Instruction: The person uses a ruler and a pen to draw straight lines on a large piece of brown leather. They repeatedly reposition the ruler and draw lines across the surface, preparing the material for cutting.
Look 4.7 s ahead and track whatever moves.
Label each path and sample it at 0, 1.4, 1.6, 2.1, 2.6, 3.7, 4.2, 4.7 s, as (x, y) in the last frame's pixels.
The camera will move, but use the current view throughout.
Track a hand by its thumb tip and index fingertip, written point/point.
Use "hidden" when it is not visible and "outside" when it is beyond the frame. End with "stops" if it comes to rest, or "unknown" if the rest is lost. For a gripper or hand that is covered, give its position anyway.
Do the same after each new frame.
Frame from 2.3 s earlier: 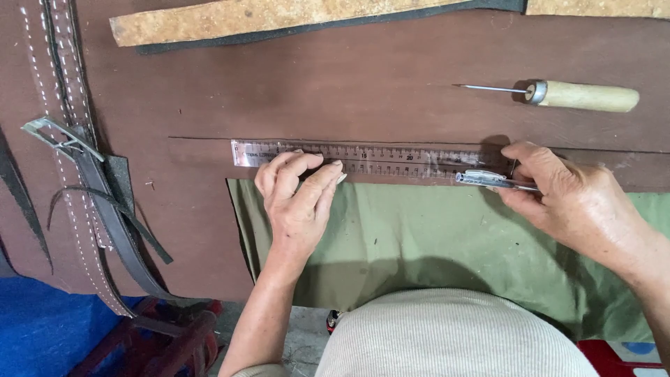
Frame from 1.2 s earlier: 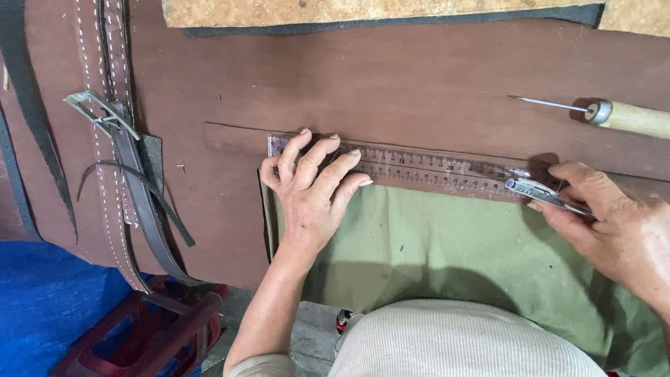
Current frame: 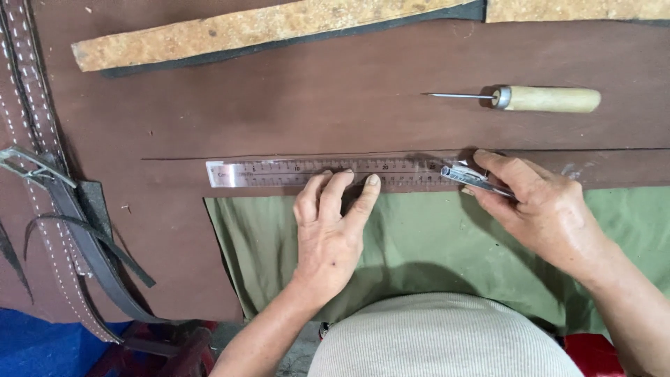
clear ballpoint pen: (482, 182) (579, 155) (527, 146) (397, 153) (355, 159) (308, 166) (402, 163) (479, 156)
left hand: (347, 207)/(375, 181) (352, 206)/(375, 181) (349, 210)/(372, 182) (360, 204)/(370, 182) (362, 207)/(372, 187) (354, 214)/(368, 193) (357, 207)/(369, 184) (353, 208)/(373, 185)
right hand: (478, 194)/(479, 156) (522, 187)/(522, 210) (482, 160)/(480, 186) (363, 156)/(361, 151) (321, 163)/(320, 155) (270, 173)/(282, 166) (365, 164)/(369, 157) (437, 158)/(439, 156)

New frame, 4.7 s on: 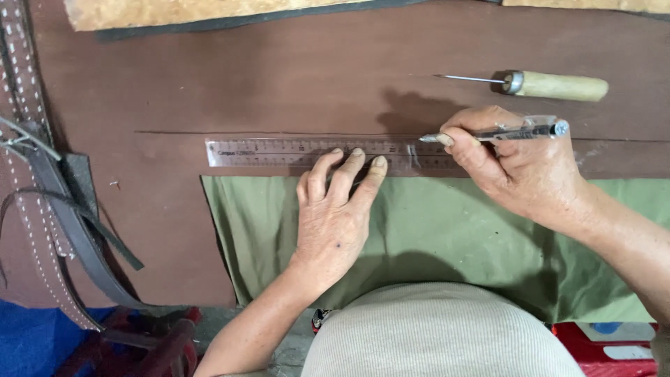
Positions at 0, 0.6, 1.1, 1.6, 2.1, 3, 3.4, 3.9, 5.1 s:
clear plastic ruler: (348, 154) (351, 154) (353, 154) (365, 159) (372, 159) (445, 167) (463, 166) (465, 175) (475, 157)
clear ballpoint pen: (495, 133) (553, 134) (620, 131) (513, 169) (495, 170) (562, 188) (612, 168) (588, 178) (642, 168)
left hand: (357, 189)/(380, 164) (359, 188)/(383, 162) (358, 189)/(383, 162) (380, 171)/(391, 157) (408, 172)/(411, 154) (396, 184)/(394, 151) (419, 179)/(419, 150) (414, 192)/(419, 163) (424, 174)/(424, 144)
right hand: (452, 133)/(452, 134) (508, 134)/(505, 135) (558, 129)/(544, 144) (497, 184)/(509, 138) (485, 189)/(500, 144) (562, 201)/(581, 166) (606, 177)/(612, 152) (568, 206)/(592, 156) (598, 178)/(621, 145)

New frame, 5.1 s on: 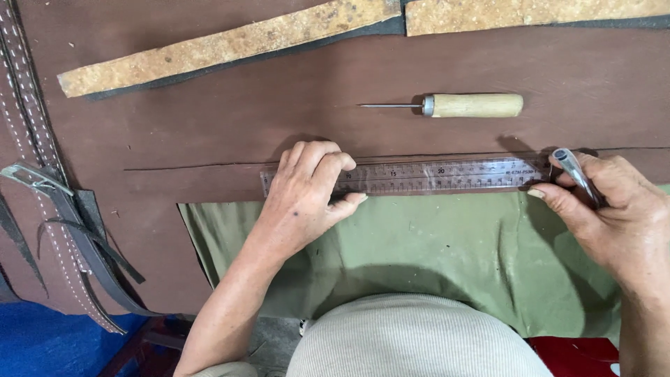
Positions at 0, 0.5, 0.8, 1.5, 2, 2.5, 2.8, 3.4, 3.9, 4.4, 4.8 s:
clear ballpoint pen: (579, 178) (580, 178) (579, 177) (575, 174) (573, 173) (573, 175) (573, 175) (620, 180) (462, 167) (436, 163) (474, 166)
left hand: (357, 195)/(345, 169) (358, 192)/(348, 165) (359, 192)/(348, 166) (362, 187)/(351, 164) (363, 187)/(351, 166) (361, 187)/(352, 166) (369, 203)/(380, 180) (387, 219)/(408, 184) stops
right hand: (539, 190)/(558, 155) (538, 189)/(559, 155) (536, 189)/(558, 155) (535, 190)/(561, 163) (533, 189)/(556, 154) (532, 190)/(555, 159) (535, 188)/(558, 164) (571, 186)/(573, 185) (433, 164)/(425, 157) (400, 155)/(402, 153) (444, 160)/(442, 157)

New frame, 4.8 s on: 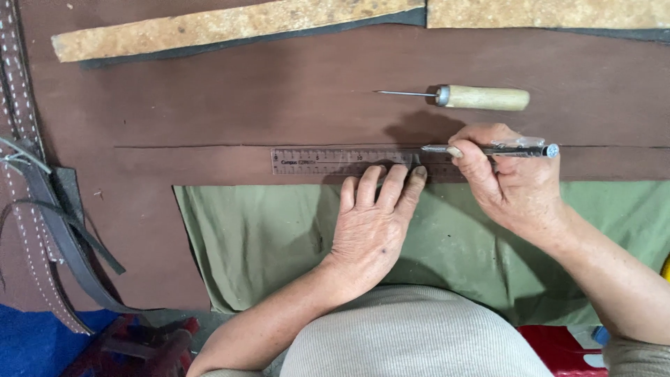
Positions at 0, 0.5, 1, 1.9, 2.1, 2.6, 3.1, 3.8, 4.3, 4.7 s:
clear plastic ruler: (410, 163) (415, 163) (411, 163) (409, 164) (408, 165) (408, 163) (409, 163) (412, 164) (410, 164) (421, 172)
clear ballpoint pen: (490, 151) (563, 151) (621, 151) (668, 192) (669, 240) outside outside (587, 181) (556, 170) (554, 207)
left hand: (402, 202)/(419, 170) (394, 205)/(422, 172) (392, 207)/(422, 172) (397, 205)/(422, 172) (395, 205)/(422, 172) (406, 204)/(425, 173) (407, 205)/(428, 173) (408, 205)/(426, 171) (365, 183)/(357, 152) (362, 182)/(358, 149)
right hand: (462, 144)/(457, 143) (529, 145)/(524, 151) (579, 143)/(573, 161) (660, 180)/(645, 203) outside outside outside/(669, 227) (555, 188)/(576, 155) (530, 195)/(551, 156) (543, 212)/(561, 180)

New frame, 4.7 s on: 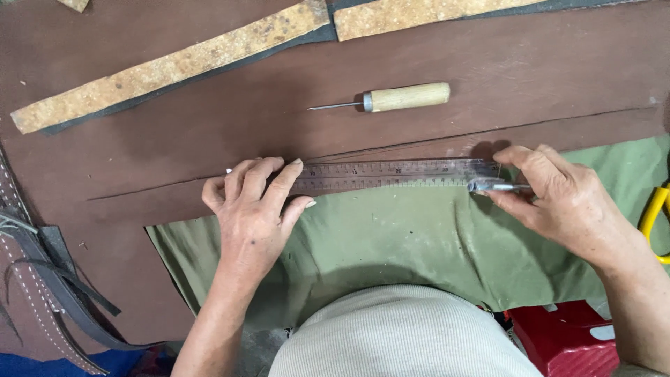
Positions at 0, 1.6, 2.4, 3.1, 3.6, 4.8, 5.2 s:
clear plastic ruler: (364, 176) (403, 199) (535, 162) (501, 167) (462, 173) (435, 175) (433, 175)
clear ballpoint pen: (502, 187) (553, 176) outside outside (654, 151) (618, 156) (618, 150)
long brown leather strip: (372, 169) (372, 169) (372, 169) (363, 170) (349, 173) (304, 187) (303, 185)
left hand: (310, 195)/(296, 166) (293, 238)/(274, 214) (414, 176)/(410, 158) (310, 177)/(296, 162) (290, 207)/(271, 179) (319, 202)/(307, 182) (325, 199)/(312, 182)
right hand: (495, 194)/(502, 160) (554, 184)/(564, 176) outside outside (614, 158)/(619, 151) (589, 155)/(590, 156) (581, 151)/(590, 152)

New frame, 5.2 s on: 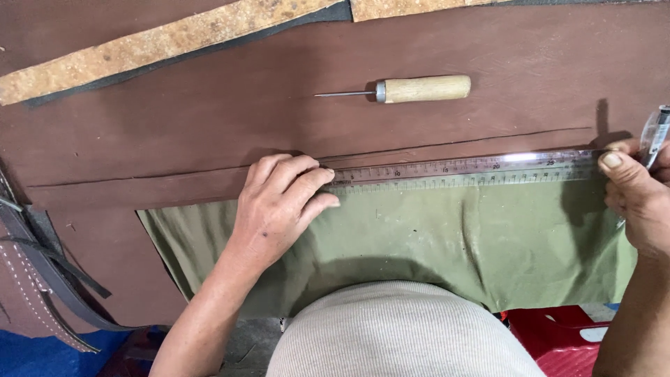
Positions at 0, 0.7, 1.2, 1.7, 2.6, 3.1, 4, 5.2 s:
clear plastic ruler: (450, 173) (450, 172) (447, 161) (449, 159) (456, 158) (451, 159) stops
clear ballpoint pen: (647, 157) (655, 147) (646, 137) (644, 139) (636, 154) (643, 152) (645, 148) (646, 146)
left hand: (337, 192)/(325, 175) (328, 198)/(320, 180) (332, 188)/(330, 166) (334, 184)/(346, 166) (336, 186)/(350, 166) (334, 187)/(346, 168) (334, 189)/(343, 171) (349, 191)/(350, 164)
right hand: (607, 155)/(615, 157) (611, 149)/(619, 150) (600, 141)/(621, 135) (596, 140)/(620, 146) (594, 155)/(610, 149) (594, 154)/(612, 154) stops

